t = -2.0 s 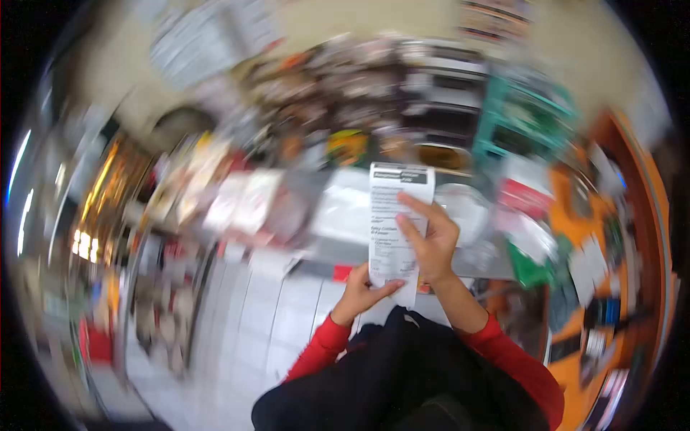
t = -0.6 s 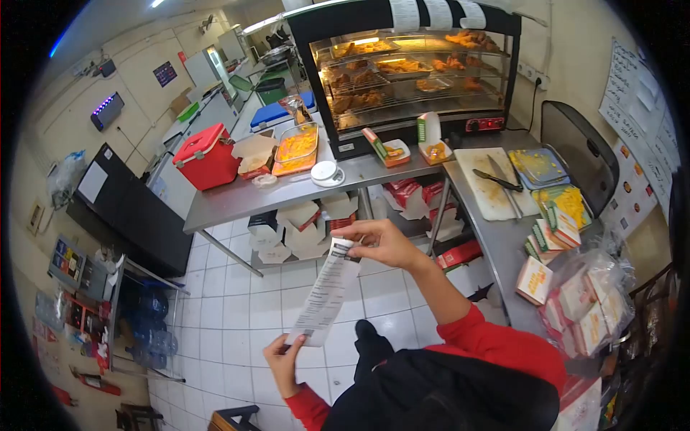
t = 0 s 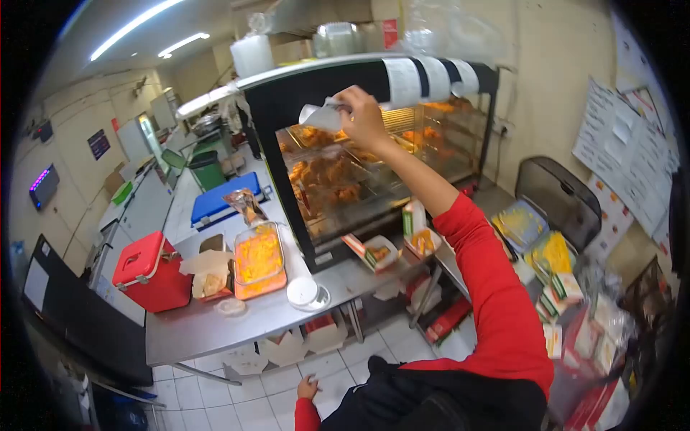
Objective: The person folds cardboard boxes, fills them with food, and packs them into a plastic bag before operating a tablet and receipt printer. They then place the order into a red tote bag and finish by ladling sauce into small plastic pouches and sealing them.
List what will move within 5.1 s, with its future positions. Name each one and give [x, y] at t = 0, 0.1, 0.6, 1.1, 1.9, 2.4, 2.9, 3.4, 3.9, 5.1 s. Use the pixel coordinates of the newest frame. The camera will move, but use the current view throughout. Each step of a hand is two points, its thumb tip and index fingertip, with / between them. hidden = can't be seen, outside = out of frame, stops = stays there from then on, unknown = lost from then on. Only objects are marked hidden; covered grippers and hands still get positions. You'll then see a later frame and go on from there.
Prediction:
white printed order receipt: [321, 115] [323, 92] [326, 92] [323, 93] [322, 93] [330, 101] [329, 91] [329, 82] stops
yellow and white cardboard food box: [418, 234] [418, 234] [418, 234] [418, 234] [418, 234] [418, 234] [418, 234] [417, 230] [425, 242] [444, 239]
left hand: [318, 379]/[315, 373] [318, 389]/[317, 389] [334, 378]/[337, 381] [154, 284]/[151, 273] [68, 179]/[78, 167] [73, 177]/[85, 165] [165, 301]/[173, 282] [407, 246]/[397, 235] [417, 243]/[416, 227] [451, 260]/[455, 213]
right hand: [342, 109]/[338, 101] [333, 84]/[331, 73] [328, 70]/[321, 58] [330, 70]/[320, 63] [325, 73]/[325, 64] [325, 71]/[325, 63] [405, 116]/[411, 108] [429, 226]/[434, 218] [435, 233]/[435, 231] [446, 259]/[455, 238]

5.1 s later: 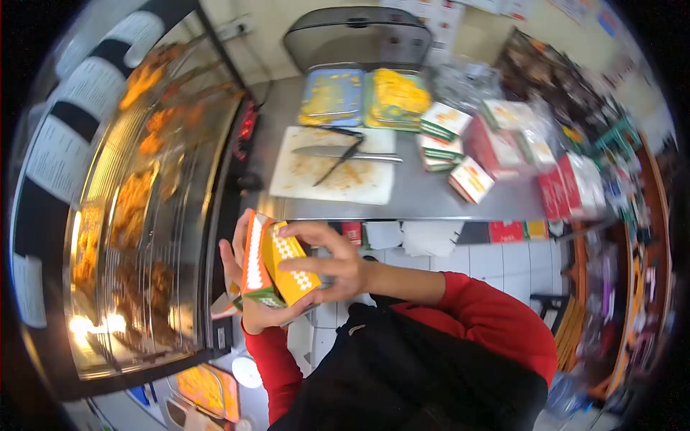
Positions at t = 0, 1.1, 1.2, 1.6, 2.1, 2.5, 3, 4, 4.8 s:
yellow and white cardboard food box: [277, 262] [567, 202] [561, 196] [519, 198] [496, 201] [492, 210] [489, 214] [583, 209] [571, 230]
left hand: [314, 297]/[253, 241] [566, 207]/[555, 181] [567, 199]/[555, 176] [542, 198]/[529, 186] [518, 208]/[519, 194] [505, 224]/[502, 210] [497, 230]/[502, 219] [570, 220]/[580, 222] [559, 239]/[568, 211]
right hand: [308, 304]/[288, 266] [576, 197]/[575, 189] [578, 171]/[574, 168] [534, 118]/[532, 125] [540, 125]/[538, 125] [538, 133]/[529, 131] [608, 140]/[610, 135] [585, 219]/[579, 230] [572, 239]/[587, 209]

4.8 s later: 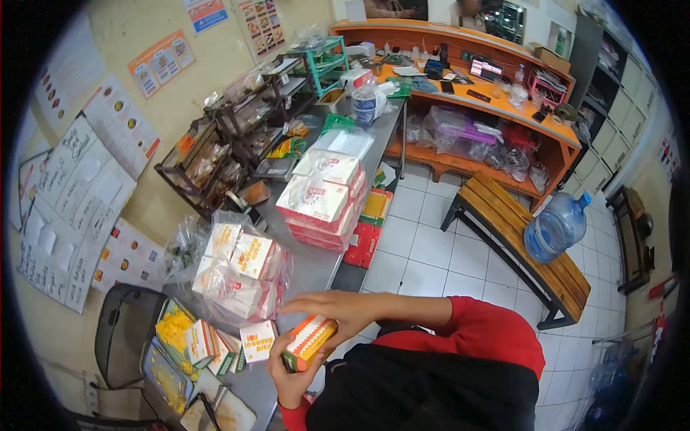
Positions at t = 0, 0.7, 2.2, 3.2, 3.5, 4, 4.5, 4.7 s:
yellow and white cardboard food box: [308, 342] [206, 236] [248, 247] hidden hidden hidden hidden hidden
left hand: [319, 351]/[286, 336] [228, 295]/[190, 299] [239, 300]/[222, 300] outside outside outside outside outside
right hand: [318, 347]/[289, 313] [228, 235]/[211, 229] [243, 242]/[230, 238] [231, 258]/[224, 244] outside outside outside outside

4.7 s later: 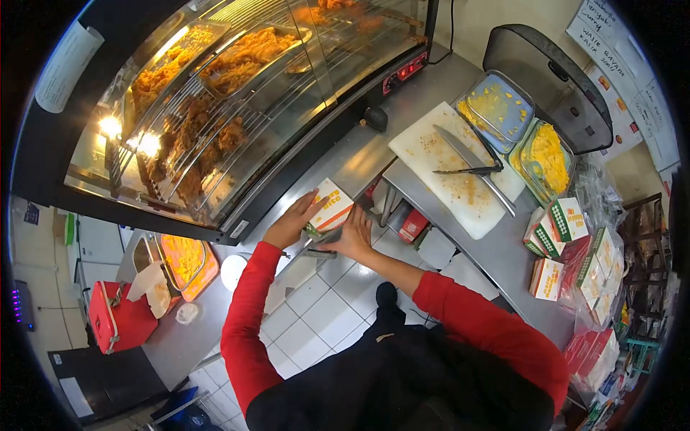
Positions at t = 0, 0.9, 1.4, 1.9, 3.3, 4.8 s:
yellow and white cardboard food box: [327, 207] [367, 227] [576, 319] [626, 360] [621, 277] [638, 328]
left hand: [305, 225]/[325, 200] [371, 261]/[365, 194] [550, 346]/[590, 271] [598, 377]/[633, 340] [618, 287]/[624, 256] [616, 298]/[622, 281]
right hand: [323, 247]/[350, 202] [365, 255]/[392, 219] [558, 354]/[589, 336] [619, 382]/[638, 360] [598, 289]/[598, 289] [625, 340]/[628, 318]

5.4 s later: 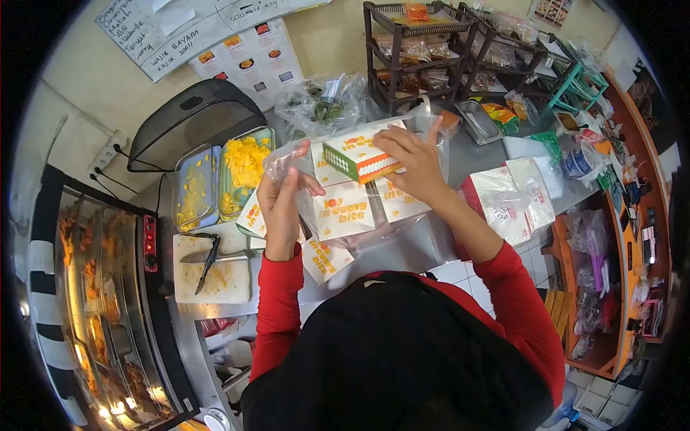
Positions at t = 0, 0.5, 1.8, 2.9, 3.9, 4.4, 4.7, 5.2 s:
yellow and white cardboard food box: [364, 152] [381, 159] stops
clear plastic bag of food boxes: [361, 185] [363, 180] [395, 196] [445, 169] stops
small thin clear plastic pouches: hidden hidden hidden [622, 162] [605, 154] [611, 153] [626, 145] [615, 152]
left hand: [293, 167]/[302, 151] [267, 152]/[276, 146] [339, 160]/[348, 166] [577, 148]/[585, 146] [619, 137]/[617, 137] [598, 159]/[593, 152] [594, 158]/[593, 155] [599, 154]/[598, 155]
right hand: [382, 167]/[375, 143] [437, 166]/[434, 142] [434, 136]/[448, 137] [606, 165]/[607, 162] [605, 155]/[603, 155] [606, 158]/[605, 157] [627, 151]/[625, 151] [607, 153]/[606, 153]

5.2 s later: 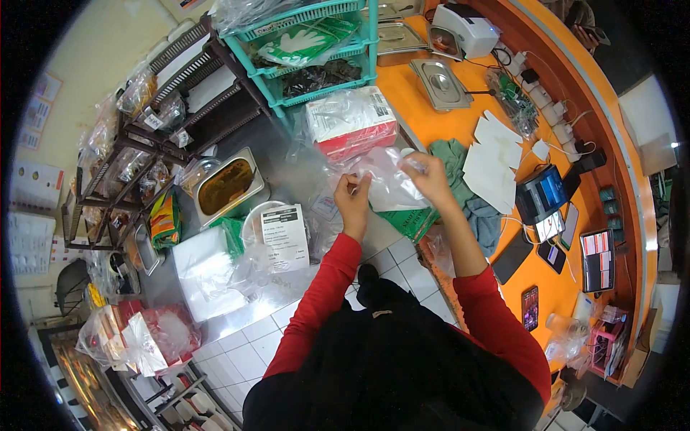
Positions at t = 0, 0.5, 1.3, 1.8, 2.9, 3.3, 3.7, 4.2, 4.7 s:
clear plastic bag of food boxes: [106, 334] [106, 334] [106, 334] [106, 334] [119, 343] [117, 339] [104, 344] [110, 352] [120, 346]
small thin clear plastic pouches: [397, 172] [410, 171] [444, 155] [281, 278] [94, 364] hidden hidden hidden hidden
left hand: [370, 178]/[362, 186] [361, 176]/[345, 173] [359, 169]/[354, 169] [290, 242]/[298, 214] [89, 346]/[85, 341] [80, 359]/[79, 357] [81, 360]/[78, 356] [97, 361]/[78, 346] [112, 361]/[114, 353]
right hand: [398, 167]/[402, 164] [416, 162]/[419, 158] [466, 140]/[465, 137] [310, 255]/[310, 234] [99, 344]/[100, 350] [116, 346]/[119, 341] [97, 365]/[91, 354] [91, 367]/[90, 364] [94, 351]/[95, 348]

